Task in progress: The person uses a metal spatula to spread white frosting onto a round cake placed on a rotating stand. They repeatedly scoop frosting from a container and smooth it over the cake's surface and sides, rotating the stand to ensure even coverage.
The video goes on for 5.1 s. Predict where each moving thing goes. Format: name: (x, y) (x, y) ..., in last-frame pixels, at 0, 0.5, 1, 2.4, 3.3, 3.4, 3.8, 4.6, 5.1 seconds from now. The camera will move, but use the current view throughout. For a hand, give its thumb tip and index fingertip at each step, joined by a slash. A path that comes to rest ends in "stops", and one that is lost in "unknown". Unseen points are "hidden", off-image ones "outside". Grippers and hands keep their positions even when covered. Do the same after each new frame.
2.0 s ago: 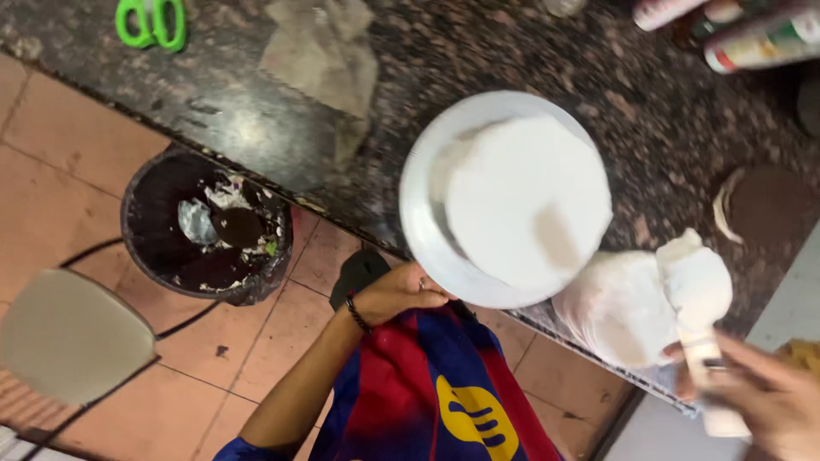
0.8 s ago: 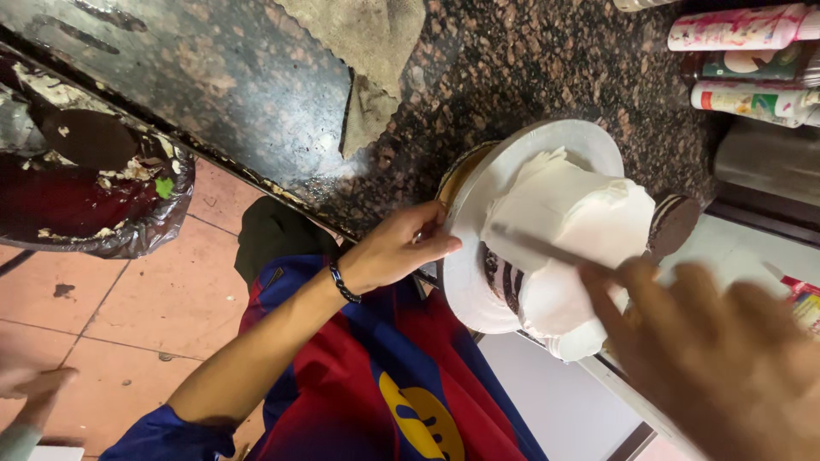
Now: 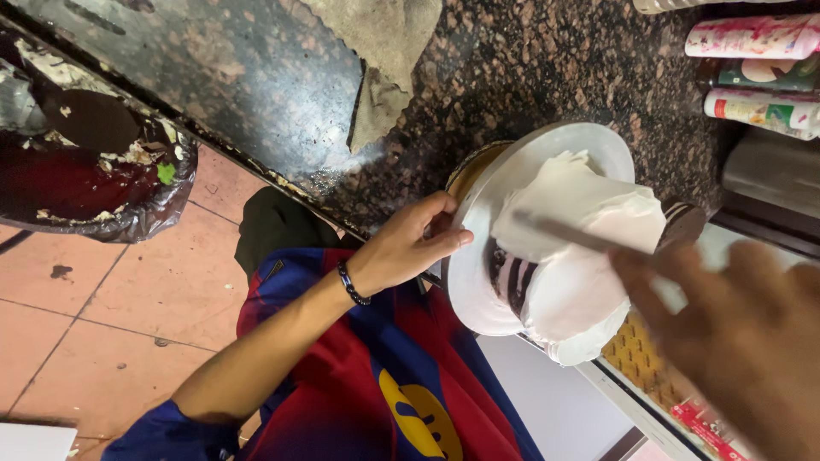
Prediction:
metal icing spatula: (602, 245) (578, 260) (609, 209) (560, 291) (517, 293) (525, 294) (541, 296) (517, 286) (552, 293)
round white-frosted cake: (579, 247) (567, 232) (561, 242) (645, 135) stops
round rotating cake stand: (541, 229) (531, 217) (529, 216) (515, 84) stops
white frosting tub: (587, 342) (587, 342) (587, 342) (587, 342) (682, 300) (668, 292) (658, 287) (664, 278) (568, 297)
left hand: (471, 237)/(457, 228) (456, 233)/(442, 226) (447, 306)/(460, 279) (457, 256)/(457, 247) (577, 227)/(572, 209) (571, 224)/(562, 209) (567, 228)/(559, 212) (569, 231)/(556, 214) (489, 251)/(487, 225)
right hand: (664, 302)/(618, 254) (635, 308)/(593, 263) (646, 293)/(589, 238) (563, 328)/(575, 301) (516, 323)/(528, 297) (523, 321)/(535, 297) (536, 316)/(545, 295) (516, 318)/(528, 290) (554, 314)/(555, 282)

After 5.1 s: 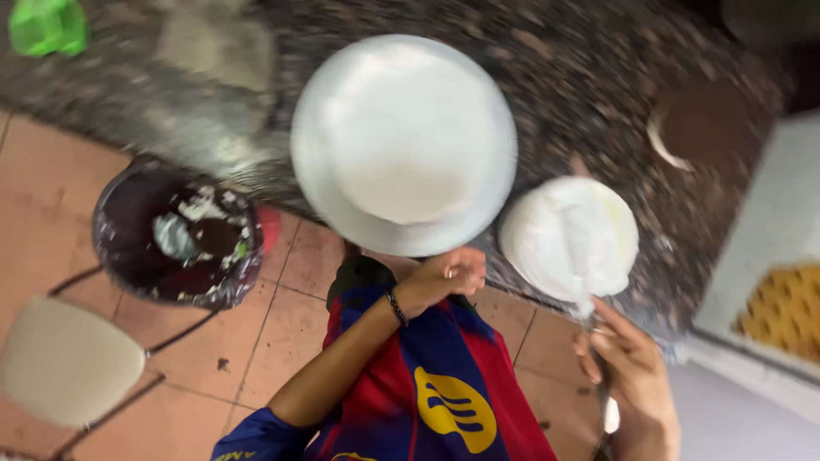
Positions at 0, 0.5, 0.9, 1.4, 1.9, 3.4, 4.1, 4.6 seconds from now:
metal icing spatula: (589, 314) (539, 128) (419, 167) (377, 199) (464, 143) (452, 147) (449, 144) (591, 288)
round white-frosted cake: (405, 134) (414, 189) (388, 202) (383, 197) (391, 200) (424, 210) (407, 189) (385, 119)
round rotating cake stand: (404, 146) (452, 194) (439, 212) (425, 213) (422, 209) (422, 209) (406, 192) (380, 127)
left hand: (478, 280)/(484, 259) (385, 256)/(402, 238) (370, 241)/(389, 240) (367, 251)/(381, 253) (371, 273)/(390, 262) (397, 318)/(411, 306) (355, 212)/(366, 219) (425, 320)/(434, 295)
right hand: (598, 338)/(592, 301) (573, 127)/(541, 95) (458, 170)/(429, 160) (403, 221)/(379, 189) (516, 162)/(473, 146) (502, 201)/(457, 190) (485, 168)/(447, 139) (596, 322)/(602, 286)

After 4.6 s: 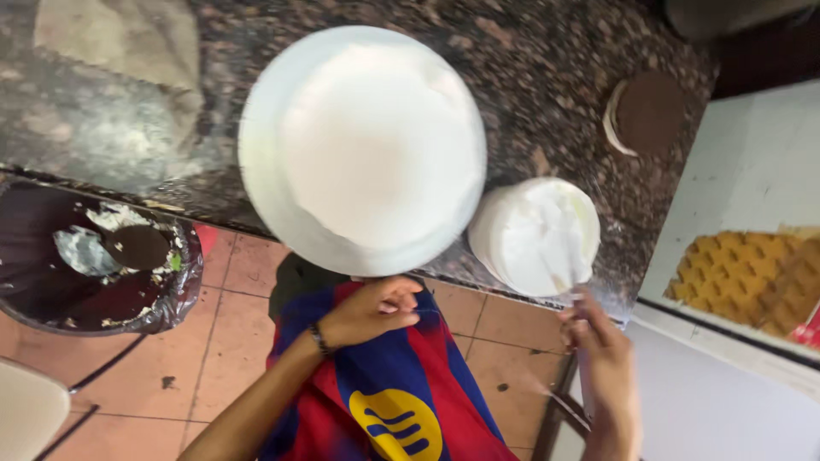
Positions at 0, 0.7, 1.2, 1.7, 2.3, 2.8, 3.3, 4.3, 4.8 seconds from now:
metal icing spatula: (570, 288) (588, 330) (523, 320) (534, 306) (544, 304) (516, 308) (678, 196) (445, 176) (458, 39)
round white-frosted cake: (378, 147) (378, 147) (378, 147) (378, 147) (378, 147) (378, 147) (465, 164) (414, 135) (406, 125)
round rotating cake stand: (363, 151) (363, 151) (363, 151) (363, 151) (363, 151) (363, 151) (441, 166) (411, 154) (403, 136)
white frosting tub: (537, 236) (555, 248) (566, 245) (587, 247) (600, 247) (513, 268) stops
left hand: (411, 322)/(418, 294) (534, 253)/(523, 228) (531, 233)/(518, 215) (534, 235)/(521, 215) (529, 233)/(513, 213) (475, 232)/(466, 217) (371, 255)/(380, 209) (382, 220)/(389, 221) (380, 231)/(399, 216)
right hand: (575, 321)/(580, 287) (607, 372)/(602, 338) (533, 355)/(530, 324) (546, 338)/(545, 308) (555, 338)/(554, 309) (529, 337)/(522, 304) (701, 246)/(692, 195) (511, 178)/(462, 154) (511, 158)/(443, 153)

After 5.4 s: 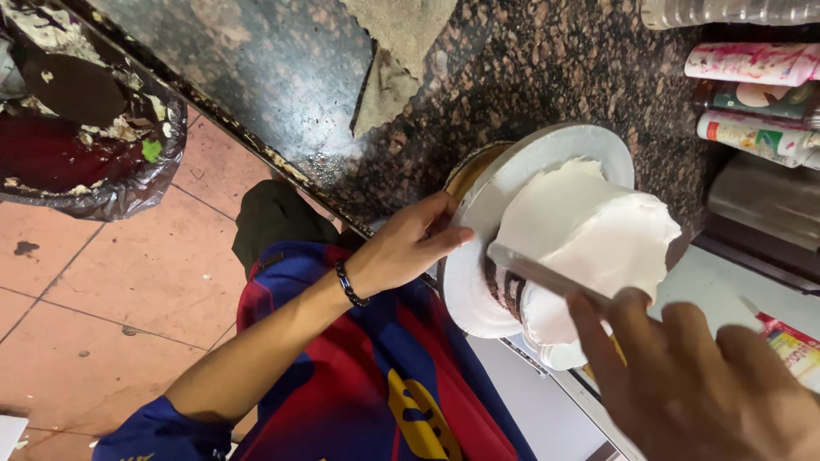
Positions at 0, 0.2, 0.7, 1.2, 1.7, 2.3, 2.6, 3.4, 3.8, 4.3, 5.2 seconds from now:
metal icing spatula: (570, 289) (610, 238) (631, 212) (654, 197) (666, 167) (544, 321) (555, 314) (526, 299) (494, 296) (525, 301) (563, 298)
round white-frosted cake: (580, 250) (583, 256) (569, 249) (577, 249) (586, 257) (693, 184) stops
round rotating cake stand: (538, 230) (537, 236) (533, 226) (538, 225) (534, 236) (549, 108) stops
white frosting tub: (564, 352) (564, 352) (564, 352) (564, 352) (564, 352) (564, 352) (655, 296) (654, 308) (645, 304) (642, 304) (619, 316)
left hand: (470, 235)/(455, 228) (467, 240)/(453, 233) (446, 306)/(458, 275) (450, 313)/(460, 298) (453, 221)/(448, 212) (446, 282)/(448, 260) (546, 244)/(537, 224) (561, 247)/(558, 230) (558, 251)/(556, 230) (559, 254)/(553, 233) (416, 213)/(421, 226)
right hand: (644, 331)/(595, 280) (685, 292)/(633, 251) (673, 296)/(617, 240) (690, 285)/(639, 225) (707, 239)/(677, 177) (540, 338)/(552, 313) (550, 345)/(566, 321) (520, 321)/(531, 304) (491, 319)/(499, 293) (520, 330)/(532, 310) (562, 317)/(574, 285)

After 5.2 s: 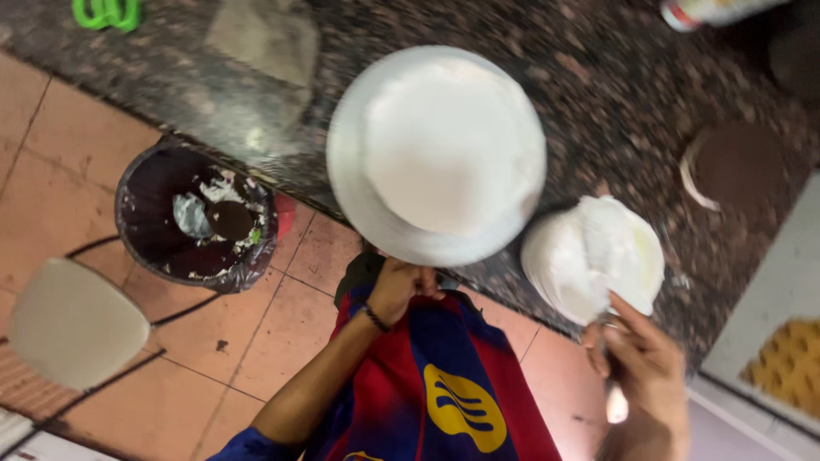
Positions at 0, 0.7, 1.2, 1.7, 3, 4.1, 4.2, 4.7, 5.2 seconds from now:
metal icing spatula: (605, 314) (466, 154) (445, 202) (503, 134) (496, 169) (552, 94) (656, 96) (593, 357) (624, 333)
round white-frosted cake: (448, 147) (436, 195) (414, 187) (428, 188) (462, 205) (460, 187) (462, 177) (414, 94) (414, 94)
round rotating cake stand: (437, 156) (429, 199) (411, 196) (426, 191) (454, 206) (453, 194) (453, 184) (406, 113) (406, 113)
white frosting tub: (593, 262) (593, 262) (593, 262) (593, 262) (593, 262) (593, 262) (593, 262) (593, 262) (643, 257)
left hand: (426, 268)/(429, 277) (404, 240)/(410, 244) (393, 239)/(402, 242) (404, 260)/(410, 263) (419, 303)/(438, 289) (390, 203)/(406, 208) (366, 206)/(389, 206) (485, 275)/(488, 268) (559, 252)/(551, 226)
right hand: (613, 337)/(612, 295) (512, 146)/(469, 147) (490, 204)/(456, 191) (551, 169)/(509, 150) (550, 201)/(499, 174) (609, 139)/(580, 102) (676, 134)/(656, 91) (595, 374)/(600, 343) (641, 370)/(633, 335)

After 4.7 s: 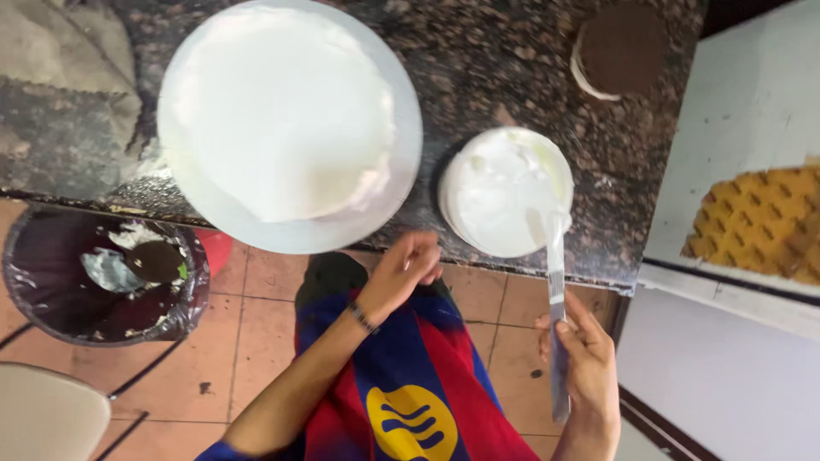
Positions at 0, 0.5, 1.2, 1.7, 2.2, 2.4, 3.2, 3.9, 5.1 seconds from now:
metal icing spatula: (557, 307) (580, 278) (532, 275) (513, 277) (498, 277) (515, 271) (514, 292) (520, 91) (333, 152)
round white-frosted cake: (279, 113) (279, 113) (279, 113) (279, 113) (279, 113) (279, 113) (279, 113) (340, 153) (270, 158)
round rotating cake stand: (290, 127) (290, 127) (290, 127) (290, 127) (290, 127) (290, 127) (290, 127) (345, 157) (297, 165)
white frosting tub: (506, 192) (530, 204) (547, 208) (554, 202) (557, 197) (549, 194) (523, 182) (464, 250) (464, 250)
left hand: (434, 254)/(436, 244) (495, 217)/(481, 192) (495, 208)/(482, 186) (491, 196)/(475, 184) (490, 201)/(473, 184) (476, 193)/(462, 179) (447, 196)/(439, 189) (303, 235)/(321, 209) (298, 238)/(311, 235)
right hand: (561, 325)/(562, 291) (603, 311)/(588, 279) (537, 301)/(533, 273) (523, 306)/(521, 278) (518, 306)/(510, 274) (529, 302)/(522, 276) (526, 310)/(516, 279) (590, 95)/(549, 89) (364, 144)/(332, 137)

